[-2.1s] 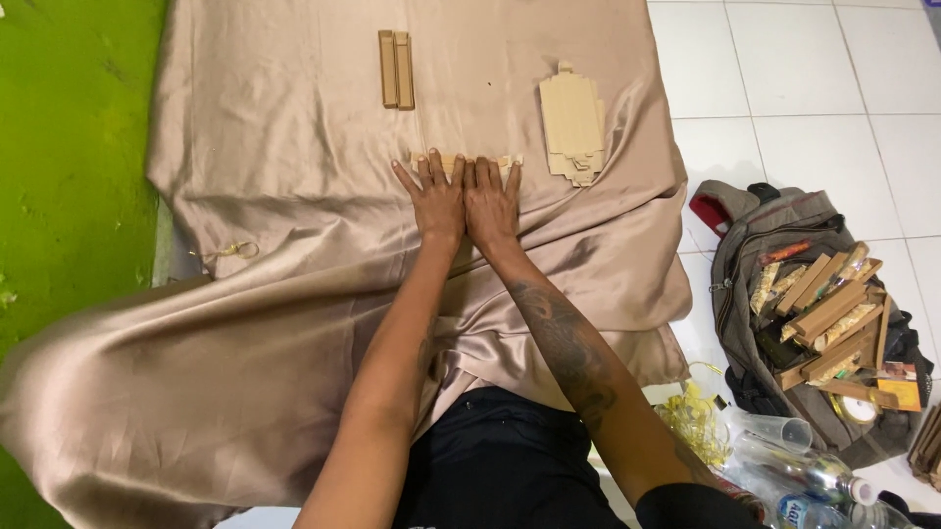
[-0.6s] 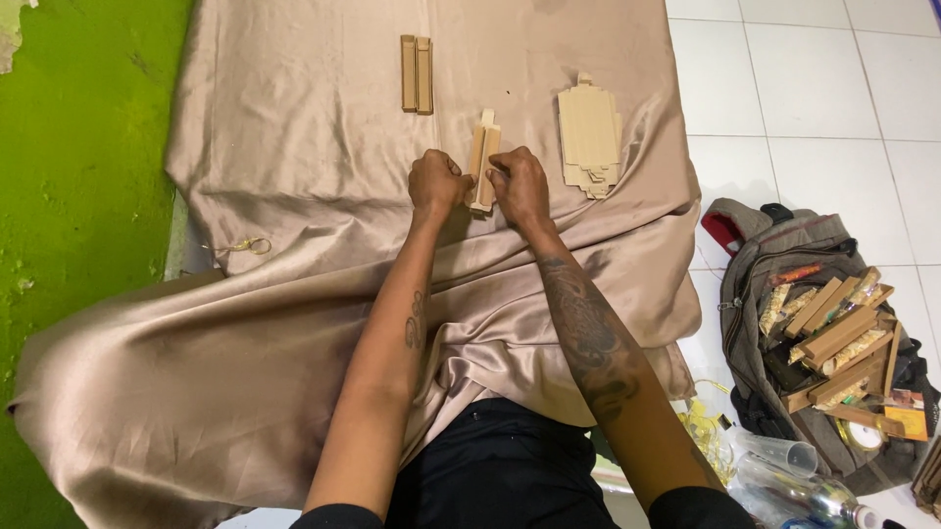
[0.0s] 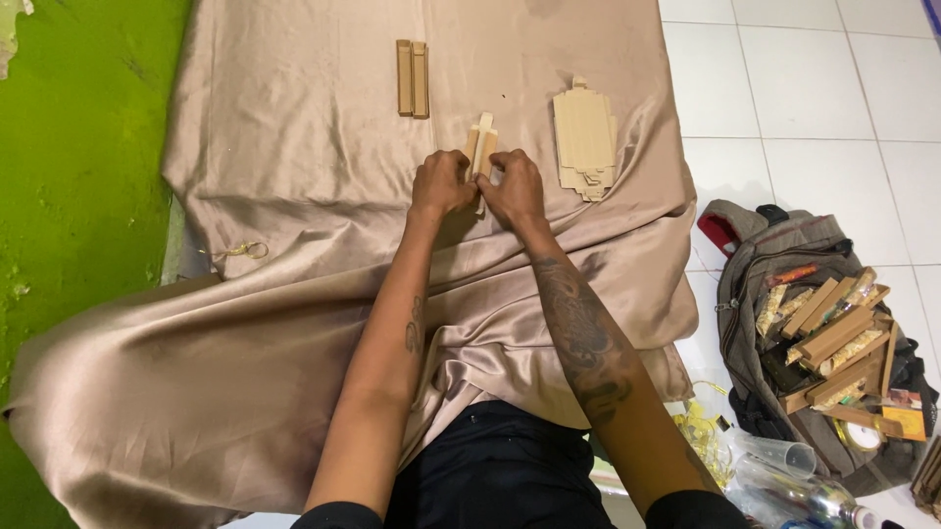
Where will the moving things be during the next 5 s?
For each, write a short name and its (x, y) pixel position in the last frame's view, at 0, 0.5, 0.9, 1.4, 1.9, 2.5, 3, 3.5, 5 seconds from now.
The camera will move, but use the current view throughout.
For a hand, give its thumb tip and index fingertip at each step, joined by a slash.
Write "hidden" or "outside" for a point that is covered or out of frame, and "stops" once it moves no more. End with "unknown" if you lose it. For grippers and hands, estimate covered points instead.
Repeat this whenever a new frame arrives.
left hand: (464, 186)/(466, 164) (469, 190)/(473, 168) (472, 191)/(482, 165) (468, 185)/(482, 162) (473, 204)/(471, 166) stops
right hand: (480, 179)/(491, 159) (484, 179)/(485, 160) (485, 185)/(485, 164) (479, 189)/(483, 163) (476, 199)/(483, 164) (473, 211)/(482, 164) (473, 206)/(480, 157) stops

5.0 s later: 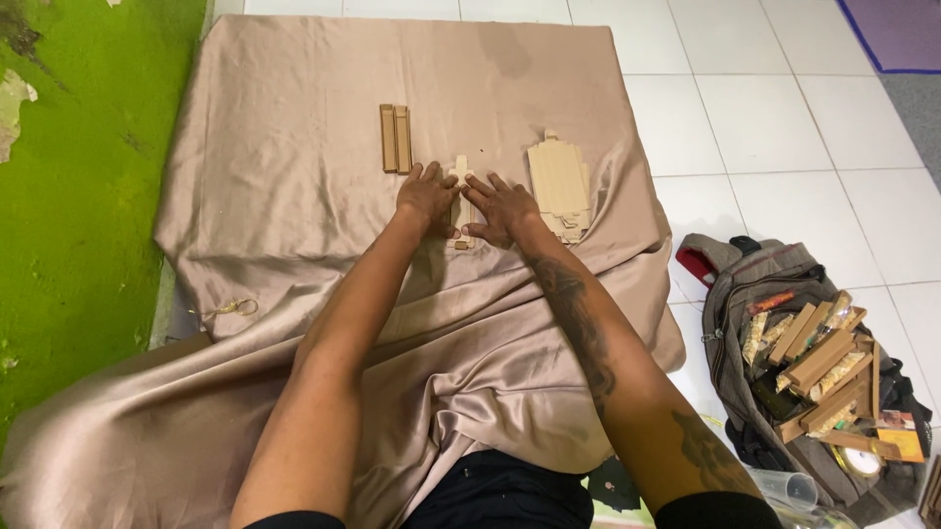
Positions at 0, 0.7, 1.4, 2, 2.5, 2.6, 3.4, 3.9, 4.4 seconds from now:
left hand: (455, 236)/(458, 193) (452, 234)/(457, 191) (452, 232)/(458, 186) (436, 238)/(451, 179) (452, 218)/(459, 199) (451, 211)/(455, 200) (445, 250)/(450, 220) (447, 236)/(451, 223) (453, 235)/(456, 220)
right hand: (462, 230)/(460, 190) (461, 229)/(460, 190) (465, 227)/(462, 188) (458, 225)/(459, 185) (474, 210)/(464, 198) (473, 208)/(464, 192) (479, 254)/(467, 220) (477, 239)/(469, 220) (476, 245)/(470, 221)

